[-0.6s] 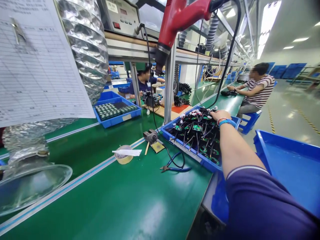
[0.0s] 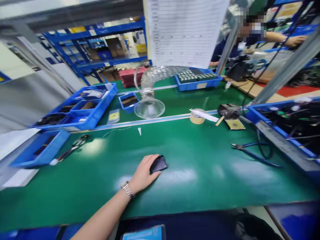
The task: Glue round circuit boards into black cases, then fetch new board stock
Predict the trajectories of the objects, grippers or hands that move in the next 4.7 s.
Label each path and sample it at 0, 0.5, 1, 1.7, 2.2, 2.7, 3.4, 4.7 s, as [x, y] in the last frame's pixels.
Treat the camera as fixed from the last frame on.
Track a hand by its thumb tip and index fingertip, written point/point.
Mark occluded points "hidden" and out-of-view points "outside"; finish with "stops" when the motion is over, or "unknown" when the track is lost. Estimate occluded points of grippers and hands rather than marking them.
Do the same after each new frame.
black plastic case: [158, 165] [158, 184] stops
round green circuit board with cables: [76, 145] [76, 145] [90, 134] [148, 156] [152, 174] [160, 179] stops
left hand: [160, 174]/[160, 157] [92, 141]/[90, 135] [85, 138]/[90, 140] [135, 163]/[142, 162] [141, 183]/[140, 187] [151, 185]/[152, 190] [149, 186]/[151, 190] [149, 187]/[152, 189]

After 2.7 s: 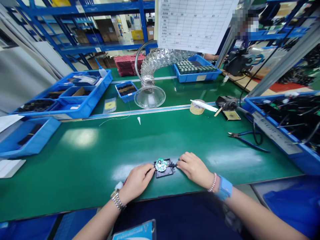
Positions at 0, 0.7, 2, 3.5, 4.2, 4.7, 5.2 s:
round green circuit board with cables: [161, 165] [162, 166] [163, 166] [167, 166] [167, 164] [167, 161] [169, 165]
left hand: [154, 170]/[155, 175] [153, 171]/[154, 175] [152, 172]/[155, 173] [159, 170]/[164, 172] [159, 171]/[165, 171] [158, 168]/[163, 167] [159, 174]/[166, 171]
right hand: [178, 167]/[178, 167] [189, 131]/[188, 131] [166, 169]/[162, 159] [171, 170]/[164, 160] [172, 167]/[163, 158] [173, 163]/[171, 165] [172, 166]/[172, 170]

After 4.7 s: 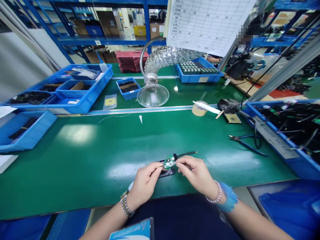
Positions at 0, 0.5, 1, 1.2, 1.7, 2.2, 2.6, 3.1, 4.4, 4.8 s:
round green circuit board with cables: [170, 162] [172, 166] [172, 166] [172, 166] [174, 168] [173, 166] [166, 160] [165, 161] [164, 164] [163, 164]
white glue tube: [207, 107] [207, 107] [207, 107] [207, 107] [207, 107] [207, 107] [207, 107] [207, 107] [216, 106] [196, 154]
left hand: [162, 169]/[167, 168] [164, 175]/[170, 172] [164, 173]/[169, 172] [164, 173]/[169, 171] [166, 176]/[172, 176] [165, 173]/[170, 172] [160, 163]/[164, 167] [159, 164]/[162, 168] [159, 166]/[157, 174] [158, 167]/[157, 175]
right hand: [178, 164]/[175, 166] [176, 167]/[176, 172] [178, 168]/[177, 172] [176, 168]/[176, 172] [176, 171]/[178, 174] [178, 170]/[179, 173] [179, 173]/[178, 177] [178, 166]/[174, 157] [232, 109]/[221, 108] [208, 147]/[195, 147]

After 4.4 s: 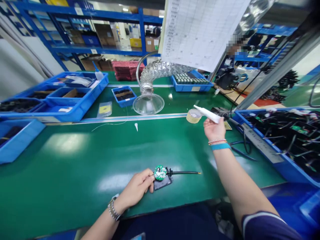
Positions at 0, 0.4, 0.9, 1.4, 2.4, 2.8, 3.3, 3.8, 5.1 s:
white glue tube: [209, 114] [188, 163] [180, 170] [180, 172] [178, 177] [181, 175] [174, 176] [170, 176] [165, 176]
right hand: [223, 117]/[213, 116] [203, 155]/[191, 155] [195, 168]/[185, 164] [195, 169]/[185, 166] [192, 176]/[182, 171] [194, 175]/[184, 170] [188, 175]/[177, 170] [184, 175]/[174, 170] [174, 178]/[167, 170]

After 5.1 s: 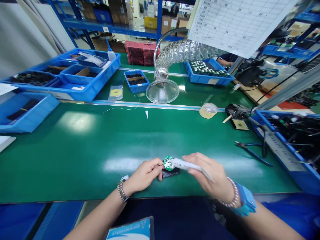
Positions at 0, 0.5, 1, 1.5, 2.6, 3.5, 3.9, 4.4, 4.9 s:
round green circuit board with cables: [169, 163] [169, 164] [170, 162] [171, 164] [172, 169] stops
white glue tube: [191, 167] [202, 144] [220, 107] stops
left hand: [163, 167]/[163, 175] [163, 167]/[163, 174] [164, 165]/[163, 169] [162, 166]/[168, 166] [167, 184]/[170, 174] stops
right hand: [191, 170]/[183, 161] [210, 142]/[206, 138] [221, 110]/[216, 112] [187, 164]/[184, 164] [185, 168]/[185, 171] [182, 168]/[181, 168] [192, 162]/[190, 163] [184, 166]/[182, 170] [181, 175]/[175, 168]

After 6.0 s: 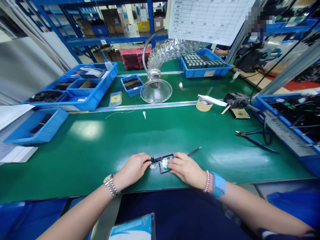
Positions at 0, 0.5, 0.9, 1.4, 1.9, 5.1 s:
left hand: [151, 161]/[152, 163] [155, 167]/[156, 170] [153, 169]/[156, 170] [152, 167]/[155, 168] [156, 173]/[158, 163] unknown
right hand: [170, 172]/[166, 168] [170, 171]/[165, 166] [166, 173]/[162, 165] [166, 173]/[164, 161] [170, 175]/[165, 161] [306, 92]/[319, 97]

